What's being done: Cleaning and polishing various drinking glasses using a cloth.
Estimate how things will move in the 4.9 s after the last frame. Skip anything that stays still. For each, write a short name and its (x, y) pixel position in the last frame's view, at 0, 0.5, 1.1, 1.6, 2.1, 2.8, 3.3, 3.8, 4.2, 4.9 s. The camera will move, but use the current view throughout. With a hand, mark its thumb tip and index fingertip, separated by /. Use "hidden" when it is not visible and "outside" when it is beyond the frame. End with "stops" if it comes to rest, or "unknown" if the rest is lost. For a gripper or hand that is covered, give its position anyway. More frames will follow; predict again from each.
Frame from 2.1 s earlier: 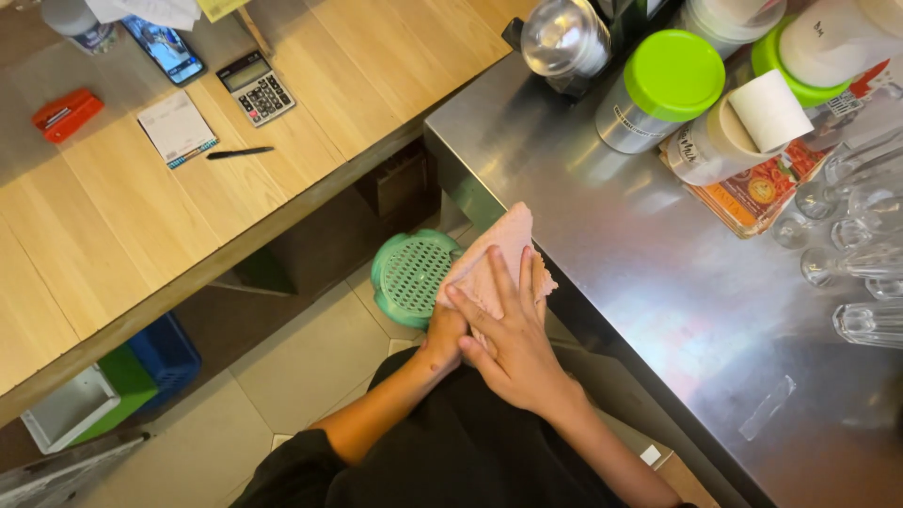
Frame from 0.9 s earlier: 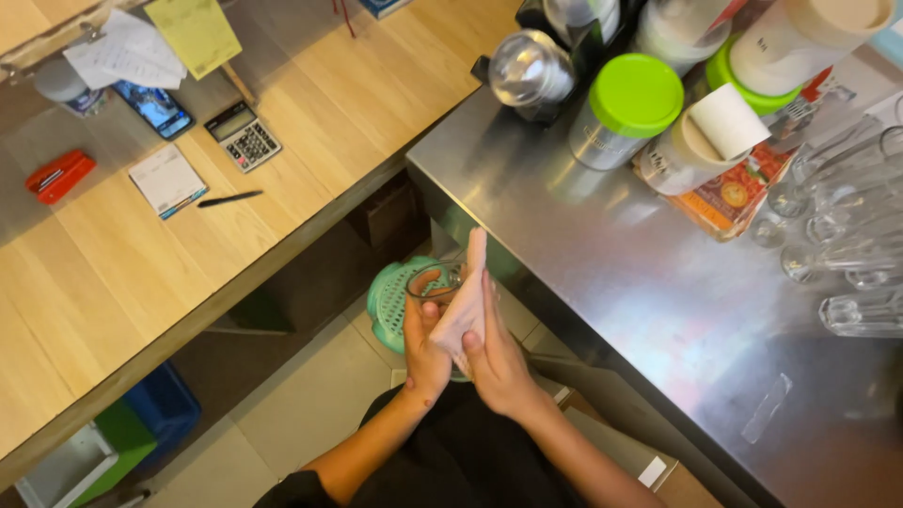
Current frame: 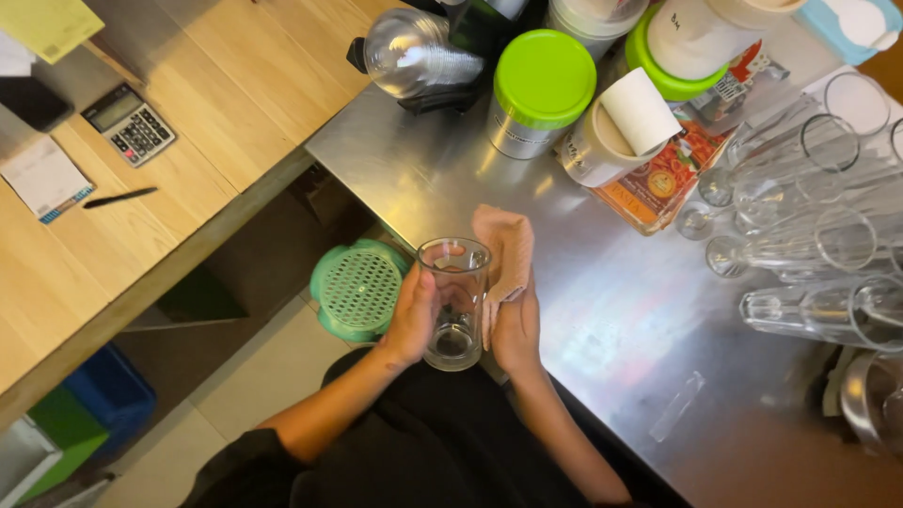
clear glass mug with handle: (453, 301) (471, 295) (437, 304) (393, 283) (403, 282) (405, 275) (422, 334) (437, 329) (432, 331) (429, 345)
pink cloth: (506, 265) (523, 287) (485, 303) (447, 300) (398, 322) (390, 338) (458, 336) (450, 357) (448, 355) (480, 357)
left hand: (425, 273)/(459, 251) (445, 238)/(504, 255) (423, 246)/(460, 270) (399, 271)/(409, 251) (388, 257)/(422, 251) (380, 260)/(414, 248) (407, 311)/(441, 291) (427, 297)/(468, 292) (422, 298)/(459, 292) (414, 328)/(442, 290)
right hand: (511, 283)/(503, 253) (539, 298)/(521, 277) (488, 298)/(485, 279) (452, 298)/(454, 274) (402, 344)/(440, 290) (402, 349)/(431, 294) (448, 318)/(482, 268) (449, 364)/(489, 308) (443, 361)/(489, 301) (462, 323)/(492, 286)

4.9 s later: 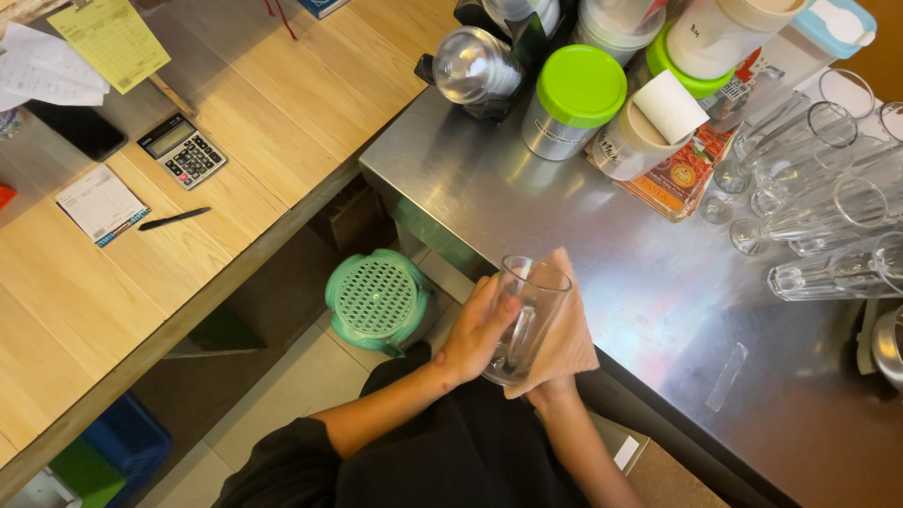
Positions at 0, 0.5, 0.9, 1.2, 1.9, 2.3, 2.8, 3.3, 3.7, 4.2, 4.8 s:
clear glass mug with handle: (523, 319) (526, 311) (530, 306) (527, 324) (539, 318) (535, 299) (515, 320) (513, 301) (512, 345) (482, 283) (521, 333)
pink cloth: (562, 332) (546, 328) (559, 329) (575, 326) (568, 322) (551, 314) (553, 313) (514, 340) (569, 314) (492, 331) (560, 319)
left hand: (514, 302)/(525, 271) (500, 290)/(511, 251) (502, 299)/(518, 273) (499, 294)/(528, 287) (507, 292)/(527, 281) (495, 278)/(499, 270) (489, 278)/(502, 283) (485, 269)/(497, 270) (511, 299)/(525, 304) (457, 265)/(469, 273) (495, 297)/(500, 305)
right hand: (548, 298)/(560, 269) (563, 317)/(535, 294) (564, 317)/(558, 297) (548, 331)/(571, 295) (579, 338)/(570, 296) (554, 324)/(542, 300) (556, 323)/(543, 283) (507, 347)/(559, 293) (572, 349)/(579, 285) (479, 348)/(530, 293) (546, 330)/(553, 292)

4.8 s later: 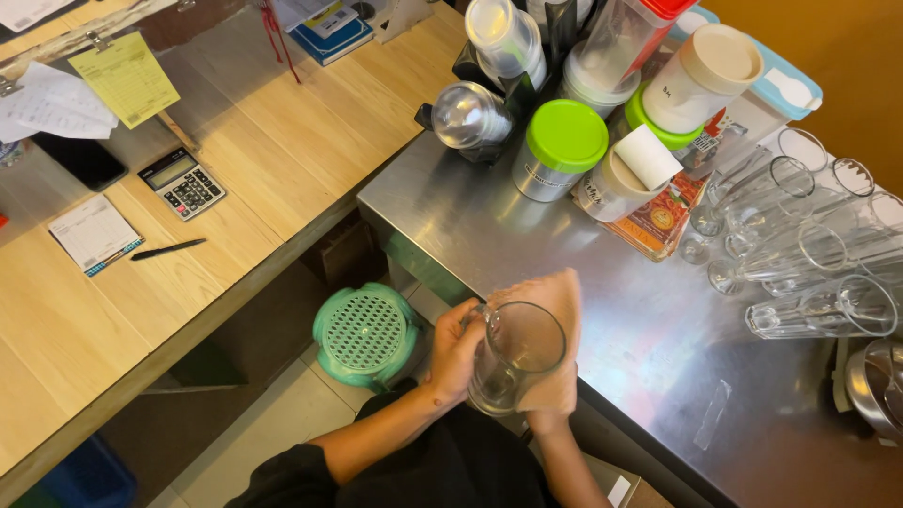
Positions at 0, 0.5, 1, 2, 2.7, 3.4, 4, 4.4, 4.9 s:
clear glass mug with handle: (514, 354) (484, 340) (496, 362) (498, 385) (501, 358) (505, 332) (526, 325) (555, 310) (539, 322)
pink cloth: (552, 340) (488, 371) (516, 355) (523, 378) (532, 353) (542, 335) (515, 343) (569, 306) (580, 301)
left hand: (489, 318)/(494, 326) (455, 289)/(437, 315) (475, 308)/(458, 329) (499, 338)/(498, 354) (478, 309)/(473, 332) (475, 300)/(478, 316) (493, 289)/(485, 307) (536, 331)/(512, 325) (517, 319)/(486, 313)
right hand: (538, 351)/(544, 314) (513, 353)/(498, 338) (519, 351)/(498, 343) (548, 364)/(546, 384) (498, 356)/(522, 320) (509, 359)/(549, 295) (539, 306)/(507, 297) (575, 312)/(563, 297) (589, 324)/(589, 277)

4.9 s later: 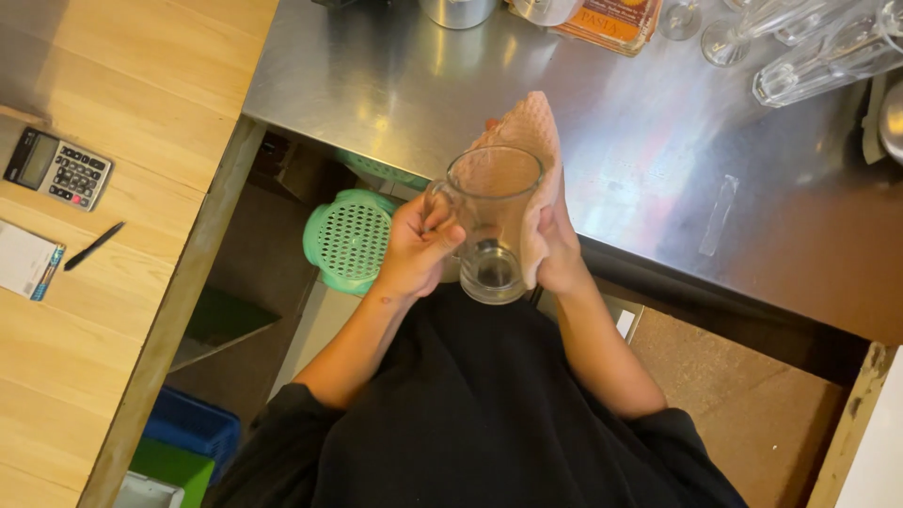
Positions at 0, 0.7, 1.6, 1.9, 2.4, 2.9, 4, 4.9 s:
clear glass mug with handle: (492, 220) hidden (427, 246) (413, 197) (433, 233) (455, 175) (492, 206) (487, 219)
pink cloth: (533, 181) (450, 250) (403, 188) (395, 223) (426, 180) (447, 211) (503, 207) (510, 206)
left hand: (462, 227)/(429, 228) (435, 216)/(453, 210) (409, 183)/(430, 201) (369, 153)/(401, 165) (413, 173)/(433, 186) (410, 142)/(437, 163) (470, 174)/(490, 175) (478, 171)/(496, 176)
right hand: (546, 210)/(542, 141) (434, 283)/(421, 220) (400, 204)/(408, 135) (411, 230)/(396, 182) (425, 197)/(405, 148) (450, 238)/(426, 197) (479, 248)/(469, 185) (494, 235)/(466, 197)

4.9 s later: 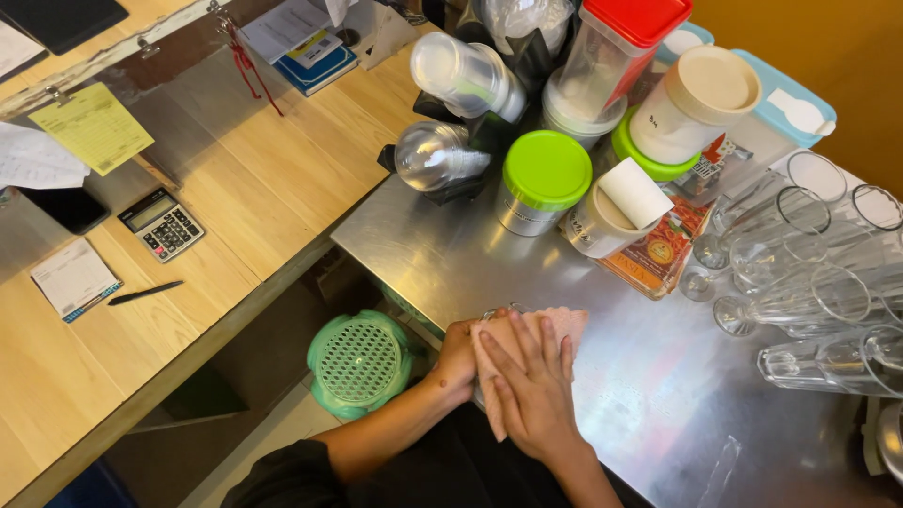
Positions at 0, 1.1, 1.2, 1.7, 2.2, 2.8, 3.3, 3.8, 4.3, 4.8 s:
clear glass mug with handle: (497, 358) (501, 377) (505, 381) (514, 337) (505, 372) (511, 348) (508, 353) (507, 374) (510, 348) (517, 372)
pink cloth: (519, 356) (536, 342) (542, 339) (507, 366) (540, 344) (524, 350) (541, 350) (540, 337) (534, 355) (553, 333)
left hand: (500, 315)/(513, 324) (504, 320)/(511, 337) (505, 318)/(517, 338) (490, 299)/(509, 317) (504, 310)/(518, 331) (506, 308)/(520, 314) (494, 300)/(511, 313) (508, 312)/(518, 333) (498, 301)/(512, 310) (509, 316)/(523, 333)
right hand: (500, 376)/(485, 337) (521, 356)/(509, 314) (533, 353)/(526, 311) (501, 392)/(486, 356) (537, 357)/(538, 313) (512, 369)/(516, 324) (545, 367)/(577, 315) (533, 349)/(543, 304) (534, 373)/(571, 325) (557, 342)/(586, 290)

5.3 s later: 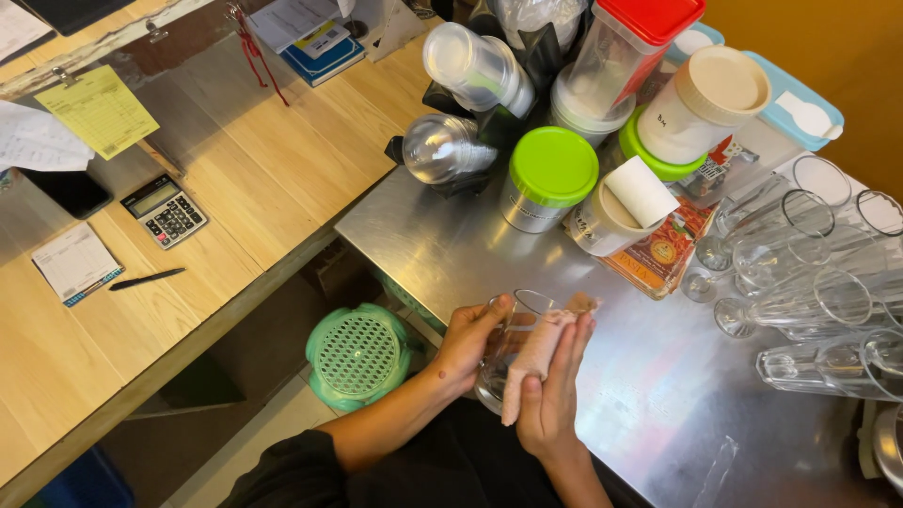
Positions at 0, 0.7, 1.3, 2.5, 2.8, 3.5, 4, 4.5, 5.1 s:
clear glass mug with handle: (512, 350) (520, 358) (527, 376) (518, 349) (514, 344) (525, 330) (528, 334) (534, 332) (531, 324)
pink cloth: (538, 351) (567, 347) (577, 340) (554, 348) (533, 352) (538, 355) (543, 357) (567, 346) (547, 329)
left hand: (501, 296)/(520, 313) (505, 300)/(526, 318) (519, 315)/(535, 335) (502, 297)/(518, 308) (504, 307)/(509, 332) (504, 286)/(525, 302) (505, 284)/(514, 302) (511, 294)/(524, 296) (517, 301)/(533, 296)
right hand: (537, 374)/(581, 324) (565, 369)/(603, 310) (563, 353)/(621, 305) (552, 369)/(592, 315) (522, 374)/(554, 326) (531, 368)/(579, 324) (567, 364)/(551, 333) (596, 342)/(577, 318) (554, 331)/(594, 282)

